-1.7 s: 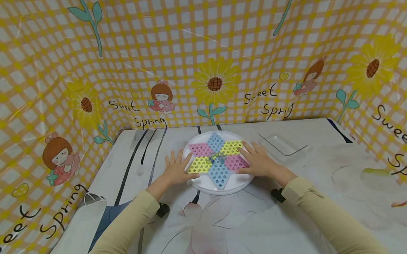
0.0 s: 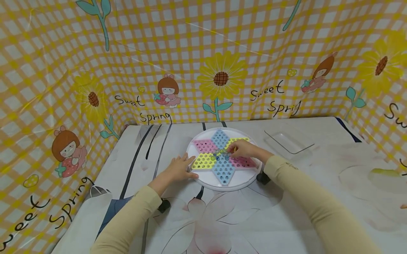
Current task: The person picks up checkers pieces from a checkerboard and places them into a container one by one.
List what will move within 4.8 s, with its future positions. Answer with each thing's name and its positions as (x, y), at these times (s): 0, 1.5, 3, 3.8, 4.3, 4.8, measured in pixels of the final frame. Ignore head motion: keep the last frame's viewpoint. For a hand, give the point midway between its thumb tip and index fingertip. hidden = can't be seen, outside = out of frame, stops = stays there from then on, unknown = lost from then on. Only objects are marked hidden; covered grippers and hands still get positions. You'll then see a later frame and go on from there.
clear glass marble: (228, 151) (236, 140) (270, 121) (286, 119) (285, 118) (283, 122)
right hand: (239, 154) (245, 143) (277, 121) (292, 120) (291, 118) (289, 122)

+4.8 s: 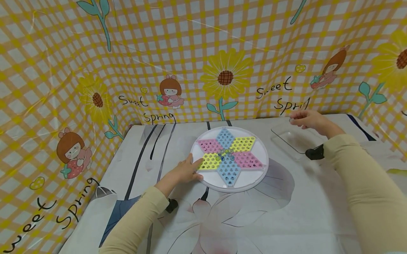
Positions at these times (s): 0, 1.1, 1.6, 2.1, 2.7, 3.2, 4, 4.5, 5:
clear glass marble: (291, 121) hidden (284, 147) stops
right hand: (298, 120) (286, 117) (262, 130) (249, 144) (244, 153) (244, 156) (242, 159) (243, 161) (244, 156)

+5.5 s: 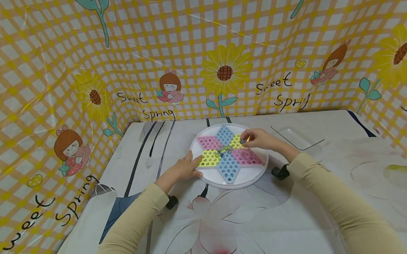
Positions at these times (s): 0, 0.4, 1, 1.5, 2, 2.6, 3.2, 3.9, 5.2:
blue glass marble: (242, 141) (250, 136) (265, 129) (278, 125) (290, 126) (299, 129) (271, 134) stops
right hand: (252, 143) (259, 138) (274, 130) (286, 127) (297, 128) (304, 131) (305, 131) (292, 125) (252, 132)

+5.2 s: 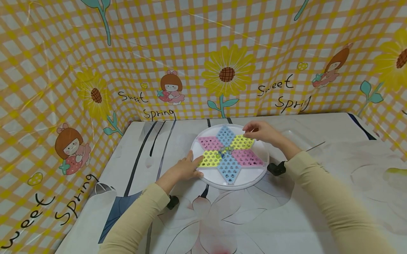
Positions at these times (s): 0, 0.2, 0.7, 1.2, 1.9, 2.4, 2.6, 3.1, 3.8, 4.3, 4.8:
green glass marble: hidden (231, 148) (231, 148) (231, 148) (231, 148) (231, 148) (231, 148) (231, 146) (240, 141) (247, 136) (257, 132)
right hand: (254, 134) (249, 135) (242, 140) (242, 145) (242, 148) (243, 149) (244, 149) (243, 148) (249, 142) (256, 138) (265, 134)

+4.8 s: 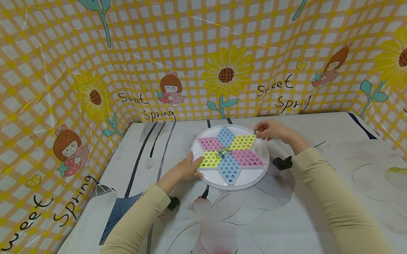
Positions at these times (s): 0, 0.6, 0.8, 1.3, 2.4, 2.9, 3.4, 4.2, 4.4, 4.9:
green glass marble: (257, 132) (272, 127) (276, 126) (288, 126) (300, 132) (278, 138) stops
right hand: (265, 134) (278, 128) (283, 127) (294, 127) (307, 132) (306, 130) (295, 125) (274, 127) (268, 129) (250, 138)

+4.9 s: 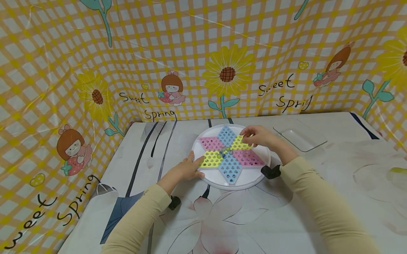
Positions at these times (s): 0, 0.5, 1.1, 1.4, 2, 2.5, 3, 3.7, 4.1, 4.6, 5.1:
dark glass marble: (228, 152) (228, 152) (228, 152) (228, 152) (226, 153) (227, 153) (227, 152) (231, 149) (235, 145) (248, 139) (265, 134)
right hand: (252, 138) (244, 144) (241, 149) (240, 152) (239, 156) (239, 157) (239, 155) (241, 151) (246, 147) (258, 140) (274, 135)

